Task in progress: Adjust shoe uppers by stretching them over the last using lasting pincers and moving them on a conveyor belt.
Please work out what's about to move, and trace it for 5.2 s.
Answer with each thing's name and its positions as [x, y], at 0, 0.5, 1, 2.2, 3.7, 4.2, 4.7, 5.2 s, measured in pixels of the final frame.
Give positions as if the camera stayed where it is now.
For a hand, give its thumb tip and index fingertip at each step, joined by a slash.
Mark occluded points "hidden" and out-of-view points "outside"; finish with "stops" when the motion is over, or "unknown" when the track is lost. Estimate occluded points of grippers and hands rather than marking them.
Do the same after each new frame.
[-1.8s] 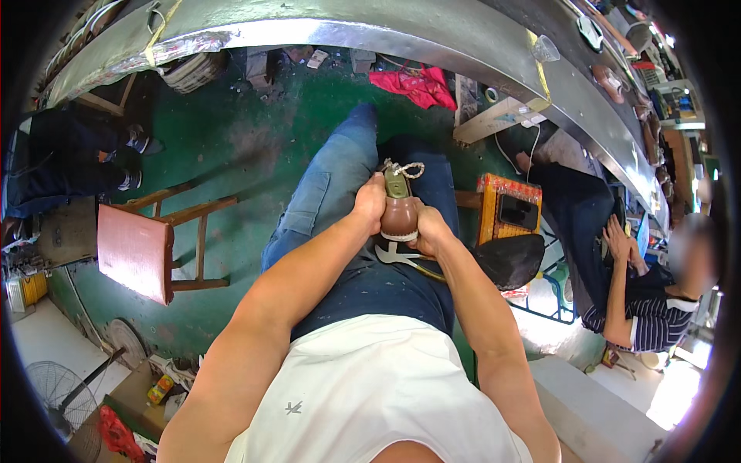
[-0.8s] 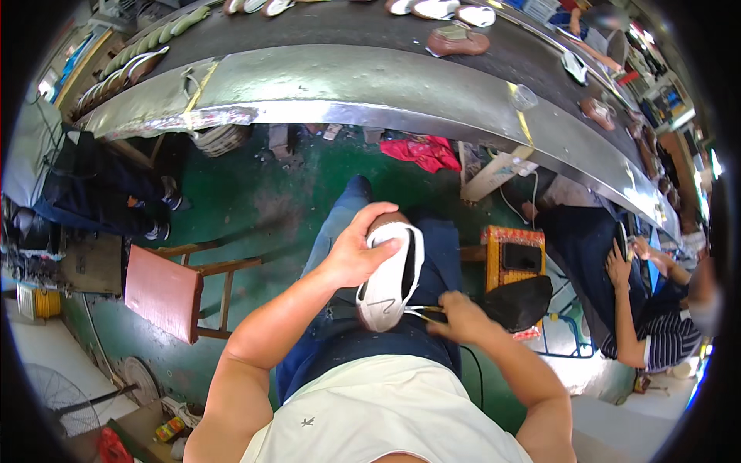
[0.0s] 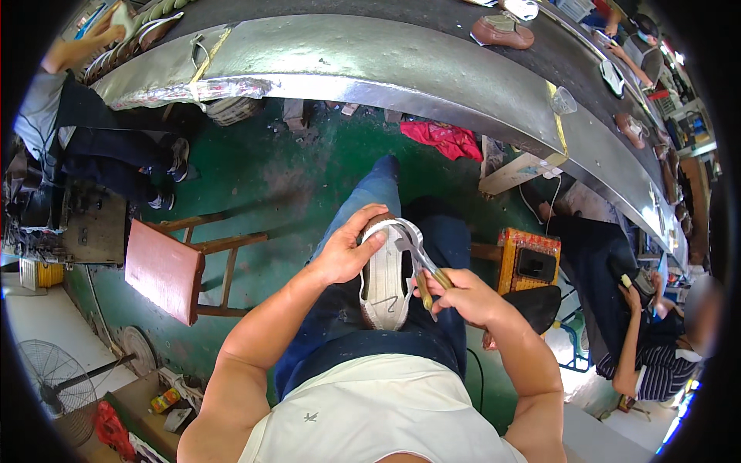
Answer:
brown leather shoe on green last: [386, 273] [384, 273] [383, 273] [432, 277] [426, 271] [436, 273] stops
metal lasting pincers: [421, 264] [416, 261] [420, 243] [461, 297] [424, 302] [455, 280] [454, 262] [441, 291]
left hand: [381, 237]/[385, 209] [381, 240]/[385, 214] [377, 240]/[379, 210] [416, 309]/[415, 264] [395, 256]/[409, 259] [419, 278]/[426, 253] [427, 288]/[440, 259] [412, 309]/[405, 267]
right hand: [436, 298]/[417, 288] [421, 283]/[426, 277] [417, 280]/[418, 275] [463, 323]/[468, 302] [435, 324]/[440, 313] [465, 304]/[470, 289] [458, 282]/[468, 282] [449, 308]/[454, 310]

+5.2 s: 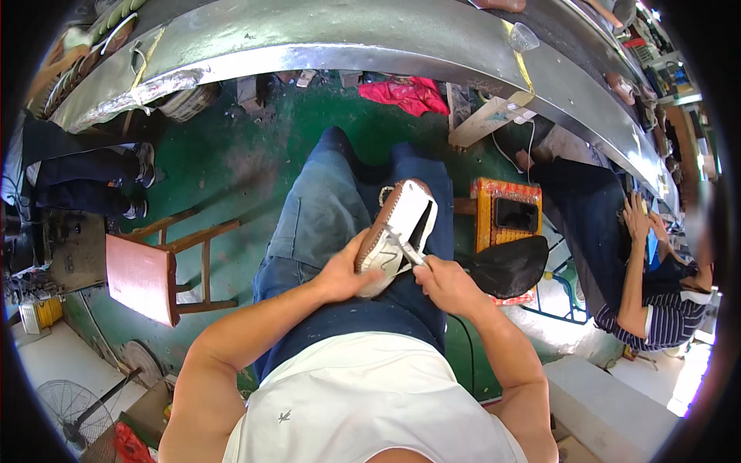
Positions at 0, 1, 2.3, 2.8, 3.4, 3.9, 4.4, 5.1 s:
brown leather shoe on green last: [396, 235] [379, 231] [392, 236] [395, 226] [397, 228] [390, 234] [383, 227] [376, 210]
metal lasting pincers: [408, 250] [442, 247] [416, 267] [401, 247] [412, 218] [409, 243] [434, 254] [429, 245]
left hand: [379, 274]/[367, 230] [412, 196]/[394, 163] [387, 257]/[385, 207] [380, 240]/[385, 202] [385, 245]/[404, 218] [374, 266]/[367, 218] [362, 243]/[370, 217] [347, 187]/[389, 193]
right hand: [418, 268]/[426, 269] [439, 276]/[438, 270] [443, 279]/[440, 252] [402, 268]/[401, 269] [429, 233]/[436, 241] [419, 264]/[432, 263] [435, 273]/[429, 282] [429, 275]/[430, 284]

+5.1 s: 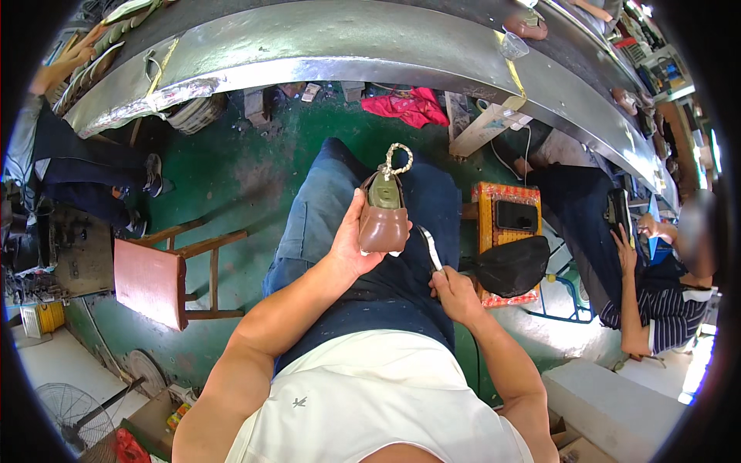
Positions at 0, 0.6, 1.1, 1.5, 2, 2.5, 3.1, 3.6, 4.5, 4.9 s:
brown leather shoe on green last: [383, 213] [398, 202] [391, 220] [391, 211] [455, 85] [546, 37] [562, 50] stops
metal lasting pincers: [433, 253] [409, 286] [409, 286] [409, 286] [409, 286] [409, 286] [409, 286] [409, 286] [409, 286] [392, 292]
brown leather shoe on green last: hidden hidden hidden outside outside outside outside outside [302, 11] [306, 30]
brown leather shoe on green last: hidden hidden hidden outside outside outside outside outside [265, 5] [253, 19]
left hand: [357, 190]/[395, 197] [376, 197]/[378, 184] [375, 193]/[391, 196] [371, 204]/[374, 190] [366, 167]/[363, 139] [339, 139]/[349, 124] outside outside [271, 10]/[249, 24] [291, 48]/[270, 14]
right hand: [435, 274]/[436, 284] [427, 199]/[411, 184] [408, 198]/[388, 204] [404, 217]/[404, 199] [495, 101]/[465, 85] [541, 37]/[545, 38] [550, 70]/[552, 67] [548, 68]/[550, 65] [536, 93]/[538, 92] [409, 298]/[420, 278]

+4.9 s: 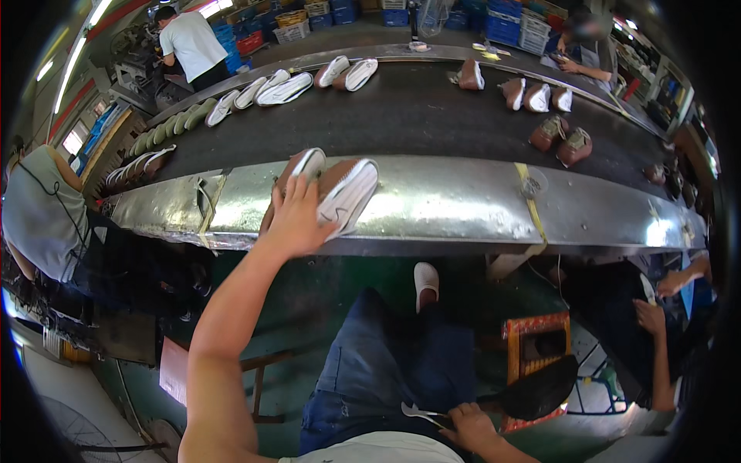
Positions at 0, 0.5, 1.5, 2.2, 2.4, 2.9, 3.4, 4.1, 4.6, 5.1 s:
metal lasting pincers: [431, 417] [453, 403] [447, 375] [439, 353] [440, 352] [440, 385] [476, 414] [475, 425] [477, 371] [490, 343]
brown leather shoe on green last: [345, 197] [365, 210] [401, 390] [402, 383] [406, 379] [402, 387] [419, 416] [422, 417] [429, 410] [406, 374]
brown leather shoe on green last: [295, 179] [296, 203] stops
left hand: [333, 223]/[311, 183] [394, 204]/[382, 165] [393, 367]/[395, 342] [394, 354]/[399, 334] [398, 355]/[405, 331] [399, 365]/[400, 343] [421, 441]/[431, 432] [419, 444]/[431, 429] [427, 439]/[439, 406] [401, 383]/[382, 339]
right hand: [441, 432]/[452, 415] [459, 432]/[460, 414] [433, 410]/[425, 407] [429, 384]/[435, 383] [428, 376]/[433, 368] [441, 414]/[445, 395] [435, 425]/[451, 413] [435, 431]/[449, 416] [445, 404]/[444, 392] [465, 384]/[466, 372]

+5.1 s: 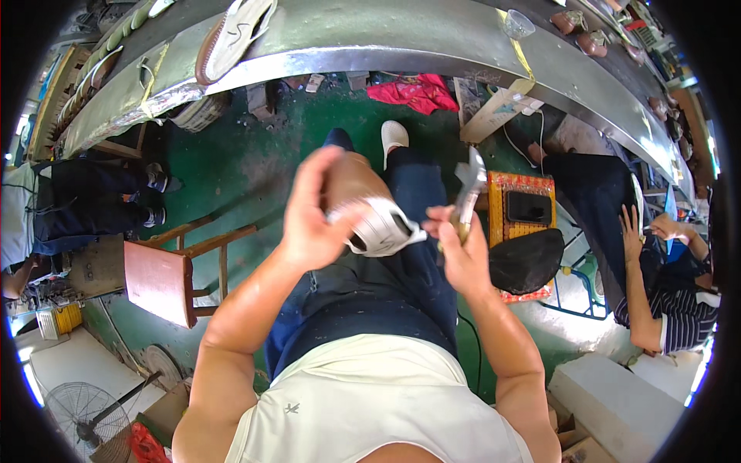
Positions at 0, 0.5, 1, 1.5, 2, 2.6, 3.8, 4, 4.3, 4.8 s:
metal lasting pincers: [467, 199] [425, 254] [411, 245] [426, 232] [446, 238] [414, 243] [460, 243] [440, 252] [433, 256] [412, 257]
brown leather shoe on green last: [367, 206] [402, 241] [394, 240] [397, 239] [401, 241] stops
left hand: [360, 214]/[333, 155] [376, 243]/[371, 240] [377, 224]/[391, 212] [393, 233]/[386, 202] [396, 240]/[412, 216] [395, 244]/[380, 205] [408, 245]/[390, 221] [401, 232]/[384, 233] [392, 268]/[393, 227] [373, 221]/[389, 223]
right hand: [443, 227]/[444, 213] [432, 285]/[430, 272] [415, 266]/[423, 261] [425, 255]/[429, 256] [444, 253]/[440, 262] [422, 253]/[430, 255] [451, 260]/[448, 260] [440, 277]/[443, 269] [442, 282]/[445, 259] [433, 287]/[434, 273]

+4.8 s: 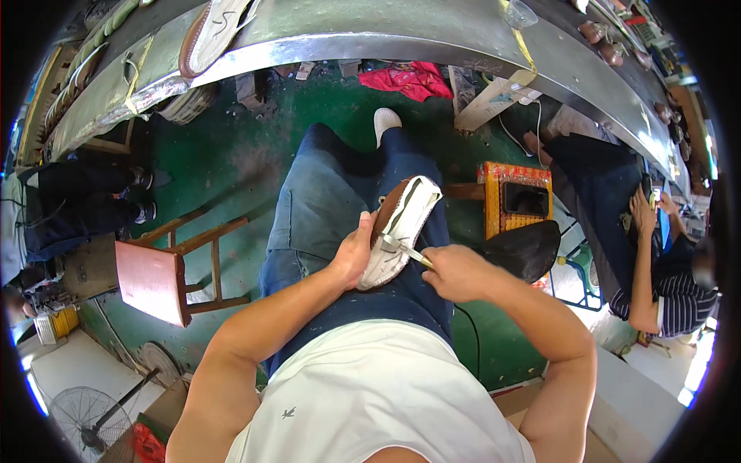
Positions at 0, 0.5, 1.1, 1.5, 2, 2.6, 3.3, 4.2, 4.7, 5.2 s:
metal lasting pincers: [408, 251] [421, 239] [451, 235] [430, 219] [426, 245] [422, 217] [461, 231] [432, 145] [441, 41] [454, 18]
brown leather shoe on green last: [398, 233] [401, 226] [402, 227] [397, 229] [396, 229] [369, 232] [386, 209] [382, 154] [364, 66] outside
left hand: [367, 215]/[384, 216] [376, 221]/[379, 208] [398, 243]/[412, 216] [387, 245]/[379, 214] [396, 236]/[378, 205] [359, 253]/[358, 201] [367, 240]/[355, 187] [335, 228]/[339, 144] [358, 105]/[320, 61] outside
right hand: [429, 282]/[431, 267] [432, 269]/[438, 242] [449, 260]/[451, 261] [434, 241]/[442, 242] [427, 267]/[434, 263] [450, 237]/[447, 207] [464, 261]/[446, 247] [417, 180]/[400, 150] [432, 72]/[449, 54] [469, 40]/[479, 26]

